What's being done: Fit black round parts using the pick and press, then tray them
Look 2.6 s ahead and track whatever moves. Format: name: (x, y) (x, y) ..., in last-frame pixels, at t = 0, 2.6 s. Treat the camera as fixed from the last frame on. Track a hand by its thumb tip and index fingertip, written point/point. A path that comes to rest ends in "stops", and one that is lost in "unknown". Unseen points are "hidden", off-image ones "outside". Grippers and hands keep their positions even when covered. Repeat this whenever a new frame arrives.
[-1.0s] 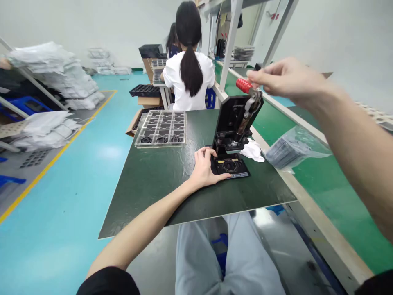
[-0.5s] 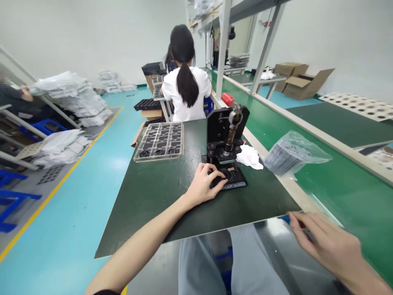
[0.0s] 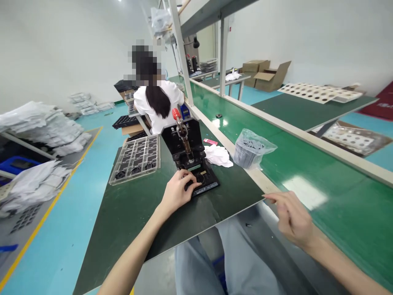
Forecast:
black round plastic part: (199, 178) (150, 167)
thin metal pick: (265, 197) (300, 188)
left hand: (198, 182)/(194, 183) (155, 163)/(155, 163)
right hand: (278, 202)/(265, 198) (288, 258)/(284, 251)

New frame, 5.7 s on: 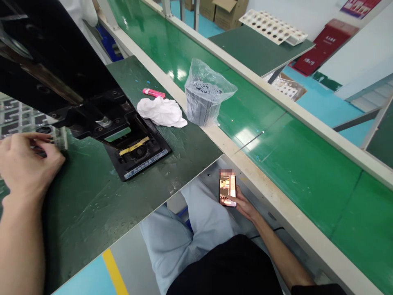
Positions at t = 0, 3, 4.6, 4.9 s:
black round plastic part: (173, 61) (173, 61) (173, 61) (228, 110)
left hand: (53, 146)/(48, 138) (60, 149)/(48, 147) unknown
right hand: (228, 196)/(228, 186) (225, 190)/(226, 181) (226, 184)/(225, 179) (230, 186)/(226, 184)

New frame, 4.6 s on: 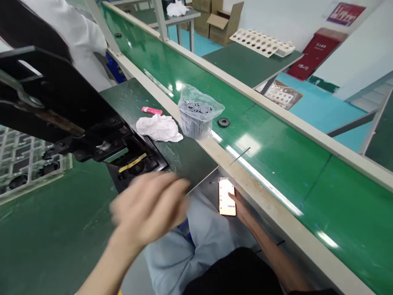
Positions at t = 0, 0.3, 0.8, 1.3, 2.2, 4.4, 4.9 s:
black round plastic part: (223, 122) (222, 122) hidden hidden (192, 168) (198, 170) (194, 168)
right hand: (226, 195)/(226, 190) (230, 197)/(226, 194) (234, 198)/(229, 193) (233, 198)/(230, 193) (233, 193)/(224, 192) unknown

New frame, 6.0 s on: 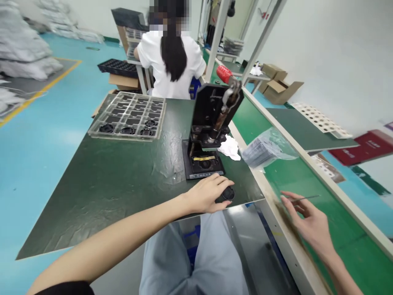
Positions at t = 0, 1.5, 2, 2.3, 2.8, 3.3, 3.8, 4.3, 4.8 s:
black round plastic part: (226, 194) (227, 203) (226, 200) stops
thin metal pick: (303, 198) (223, 154) (226, 152) (255, 179) (250, 184) (243, 187) (259, 173) (249, 184) (249, 185)
left hand: (229, 203)/(232, 186) (230, 212)/(233, 197) (229, 212)/(231, 193) (229, 213)/(229, 187) (230, 213)/(227, 187) stops
right hand: (282, 199)/(281, 197) (207, 158)/(207, 159) (217, 152)/(216, 156) (235, 178)/(237, 185) (233, 187)/(236, 194) (229, 188)/(232, 195) (260, 182)/(251, 172) (249, 187)/(243, 178) (250, 189)/(242, 182)

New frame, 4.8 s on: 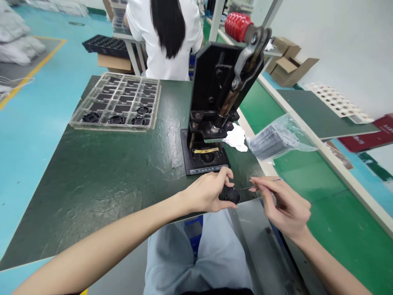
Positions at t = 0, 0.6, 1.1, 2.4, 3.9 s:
red-handled press lever: (239, 27) (239, 27) (239, 27) (239, 27) outside
black round plastic part: (231, 195) (231, 194) (229, 191) (206, 158) (209, 159)
thin metal pick: (261, 184) (253, 186) (285, 165) (281, 172) hidden
left hand: (238, 213)/(232, 181) (238, 211)/(231, 180) (239, 208)/(231, 177) (214, 161)/(202, 152) (205, 171)/(185, 148)
right hand: (261, 187)/(254, 181) (243, 186)/(243, 193) (269, 170)/(263, 174) (281, 172)/(278, 173) outside

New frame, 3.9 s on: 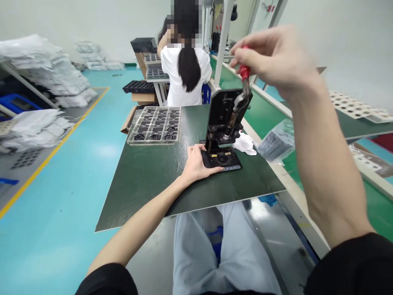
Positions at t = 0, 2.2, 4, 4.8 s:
red-handled press lever: (245, 66) (230, 80) hidden hidden
black round plastic part: (224, 159) (217, 161) (158, 131) (158, 132)
black smartphone: hidden (278, 241) (253, 224) (252, 227)
left hand: (222, 169)/(205, 151) (220, 159)/(213, 163) (162, 129)/(161, 126) (162, 130)/(160, 128)
right hand: (236, 53)/(232, 61) (280, 242)/(272, 233) (255, 233)/(252, 221) (258, 220)/(252, 217)

